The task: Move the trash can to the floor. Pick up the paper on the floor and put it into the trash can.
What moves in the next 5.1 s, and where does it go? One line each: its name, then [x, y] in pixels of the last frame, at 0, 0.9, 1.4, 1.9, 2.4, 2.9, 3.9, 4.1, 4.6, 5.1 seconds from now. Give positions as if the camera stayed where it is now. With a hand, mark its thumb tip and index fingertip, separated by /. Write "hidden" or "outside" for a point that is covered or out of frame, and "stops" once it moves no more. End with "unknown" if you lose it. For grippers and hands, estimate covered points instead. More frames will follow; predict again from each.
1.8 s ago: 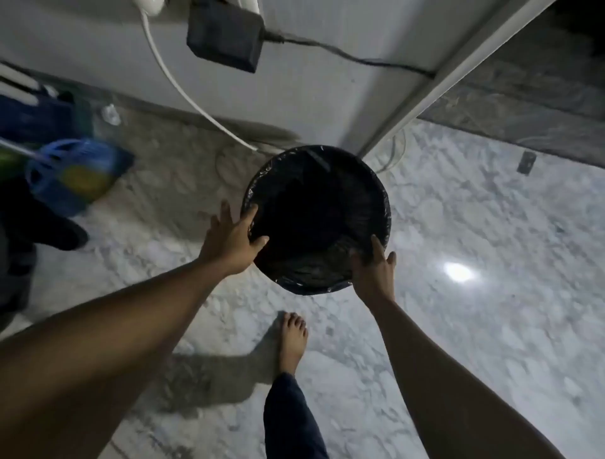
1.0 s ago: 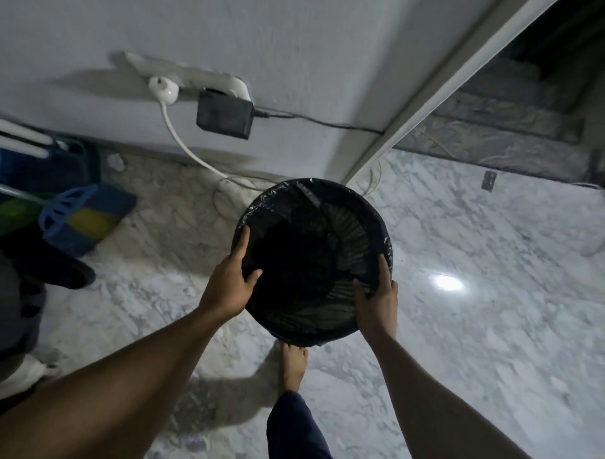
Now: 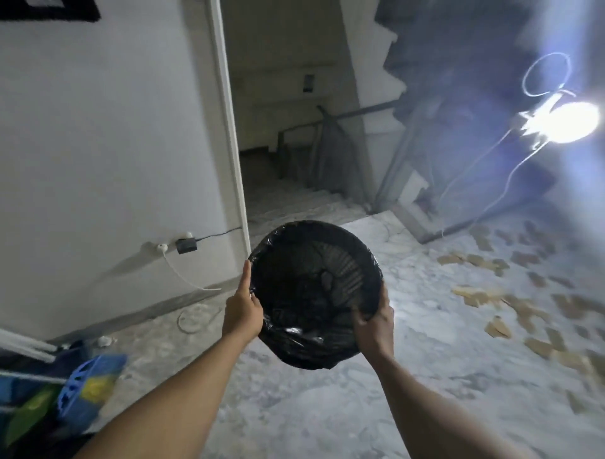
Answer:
black trash can with liner: [315, 294] outside outside outside outside outside [597, 268] stops
bunch of torn brown cardboard scraps: hidden hidden hidden hidden [515, 314] [515, 314] [515, 314] [515, 314] [514, 325] [526, 326]
left hand: [251, 295]/[246, 258] outside outside outside [601, 280]/outside [584, 265]/[579, 250] [576, 279]/[573, 270] [545, 301]/[543, 293] [517, 309]/[519, 304] [523, 294]/[519, 296]
right hand: [354, 307]/[380, 275] outside outside outside outside [604, 284]/outside [590, 285]/[600, 284] [554, 302]/[561, 302] [522, 323]/[533, 320] [536, 322]/[540, 321]

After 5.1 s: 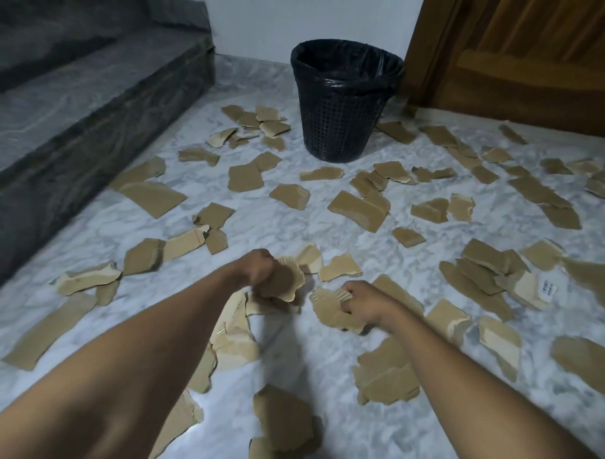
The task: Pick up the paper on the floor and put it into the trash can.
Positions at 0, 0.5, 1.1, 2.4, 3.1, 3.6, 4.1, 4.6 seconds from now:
bunch of torn brown cardboard scraps: [281, 279] [282, 288] [295, 292] [204, 276] [206, 364] [200, 337] [134, 410] [146, 405]
bunch of torn brown cardboard scraps: [336, 309] [332, 310] [337, 284] [306, 265] [262, 308] [260, 311] [253, 313] [272, 340]
left hand: [274, 263]/[274, 268] [293, 291]/[275, 279] [299, 292]/[290, 286] [214, 265]/[190, 258] [196, 345]/[197, 328] [193, 333]/[173, 319] [129, 404]/[119, 371] [149, 388]/[135, 362]
right hand: [341, 305]/[343, 300] [322, 301]/[334, 291] [338, 293]/[338, 269] [296, 265]/[308, 248] [258, 314]/[258, 295] [260, 325]/[255, 306] [250, 339]/[251, 299] [256, 369]/[262, 321]

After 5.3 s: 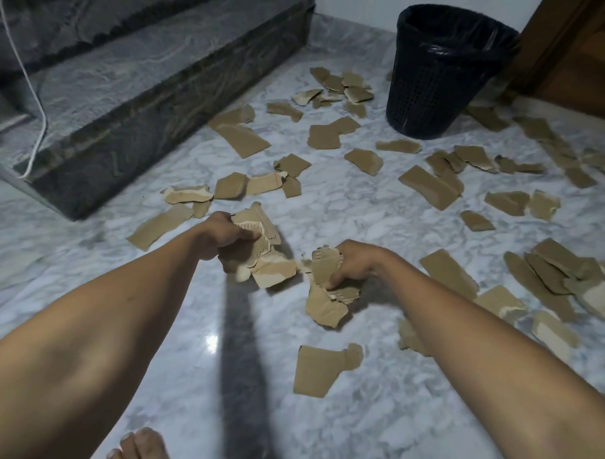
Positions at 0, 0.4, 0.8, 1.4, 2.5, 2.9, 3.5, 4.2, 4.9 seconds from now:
bunch of torn brown cardboard scraps: [255, 248] [271, 287] [273, 287] [322, 301] [406, 345] [428, 344] [418, 343] [381, 327] [297, 285]
bunch of torn brown cardboard scraps: [329, 286] [322, 378] [321, 375] [407, 321] [547, 374] [514, 313] [500, 313] [472, 308] [374, 256]
left hand: [262, 238]/[247, 233] [279, 281]/[280, 251] [286, 283]/[277, 255] [339, 299]/[326, 286] [433, 347]/[425, 328] [444, 334]/[441, 306] [434, 331]/[433, 310] [402, 318]/[399, 299] [304, 268]/[294, 259]
right hand: [324, 290]/[332, 273] [317, 391]/[315, 356] [323, 370]/[313, 342] [397, 325]/[411, 306] [528, 372]/[539, 363] [501, 303]/[524, 309] [488, 310]/[523, 300] [469, 306]/[483, 305] [357, 259]/[383, 250]

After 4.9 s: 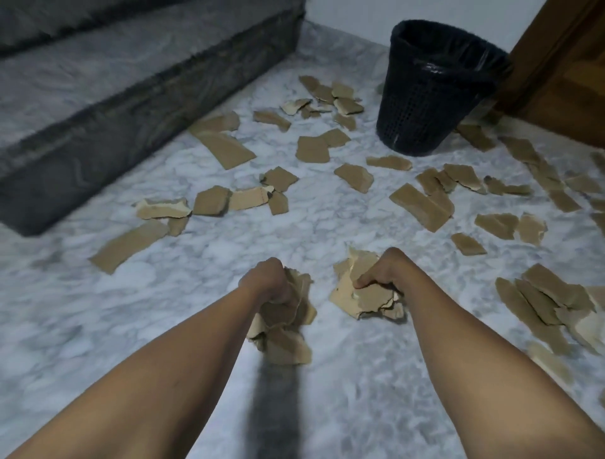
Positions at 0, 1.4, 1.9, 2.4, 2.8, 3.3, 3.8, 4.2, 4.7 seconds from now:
bunch of torn brown cardboard scraps: [282, 315] [138, 260] [125, 237] [144, 230] [126, 229] [155, 239] [152, 247] [153, 243] [224, 208]
bunch of torn brown cardboard scraps: [365, 284] [241, 212] [198, 176] [197, 191] [197, 181] [220, 182] [204, 196] [208, 165] [294, 185]
left hand: [290, 297]/[278, 286] [150, 237]/[133, 230] [117, 225]/[109, 224] [146, 228]/[145, 209] [132, 228]/[126, 219] [162, 233]/[166, 216] [169, 238]/[160, 226] [167, 237]/[159, 227] [240, 202]/[229, 188]
right hand: [347, 287]/[375, 277] [256, 212]/[254, 200] [183, 182]/[211, 167] [188, 196]/[205, 181] [184, 181]/[208, 165] [205, 183]/[231, 174] [190, 199]/[213, 190] [200, 164]/[217, 151] [286, 184]/[293, 189]

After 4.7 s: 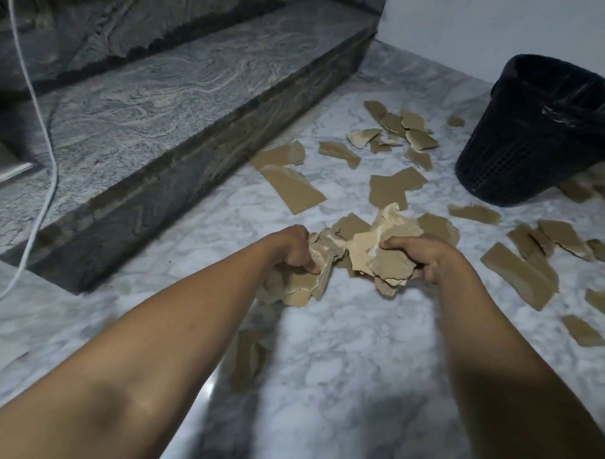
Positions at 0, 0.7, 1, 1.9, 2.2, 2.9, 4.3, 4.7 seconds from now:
bunch of torn brown cardboard scraps: [301, 272] [252, 271] [237, 361] [233, 336] [251, 282] [308, 226] [296, 166] [293, 169]
bunch of torn brown cardboard scraps: [386, 251] [344, 269] [321, 277] [308, 271] [336, 252] [383, 222] [367, 171] [340, 163]
left hand: [323, 269]/[305, 245] [269, 275]/[259, 260] [232, 372]/[247, 335] [239, 348]/[236, 317] [268, 284]/[258, 273] [315, 234]/[321, 220] [308, 163]/[299, 154] [305, 162]/[289, 146]
right hand: [378, 249]/[382, 252] [333, 269]/[354, 262] [308, 285]/[329, 270] [294, 277]/[317, 264] [320, 249]/[348, 240] [383, 214]/[395, 214] [372, 158]/[378, 163] [339, 155]/[350, 155]

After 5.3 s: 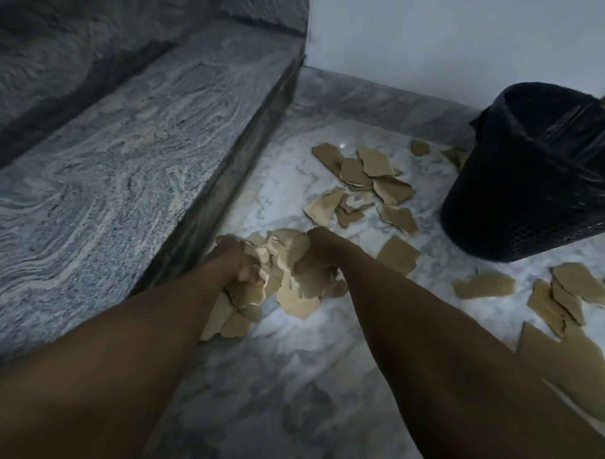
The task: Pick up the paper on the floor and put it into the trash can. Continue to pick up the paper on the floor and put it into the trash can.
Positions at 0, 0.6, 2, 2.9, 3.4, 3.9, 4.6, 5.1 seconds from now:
bunch of torn brown cardboard scraps: [241, 287] [296, 294] [393, 279] [506, 12] outside hidden hidden hidden
bunch of torn brown cardboard scraps: [302, 272] [454, 347] [472, 306] outside outside hidden hidden hidden
pale elongated cardboard scrap: [323, 206] [323, 206] [323, 206] [323, 206] [323, 206] [323, 206] [327, 212] [333, 194]
left hand: [261, 263]/[237, 242] [319, 276]/[308, 273] [418, 268]/[387, 249] outside/[531, 7] outside [553, 25]/[513, 51] [341, 210]/[327, 188] [351, 191]/[336, 188]
right hand: [295, 275]/[306, 251] [447, 335]/[463, 308] [477, 289]/[485, 278] outside outside [590, 38]/outside [386, 223]/[386, 217] [392, 225]/[390, 227]

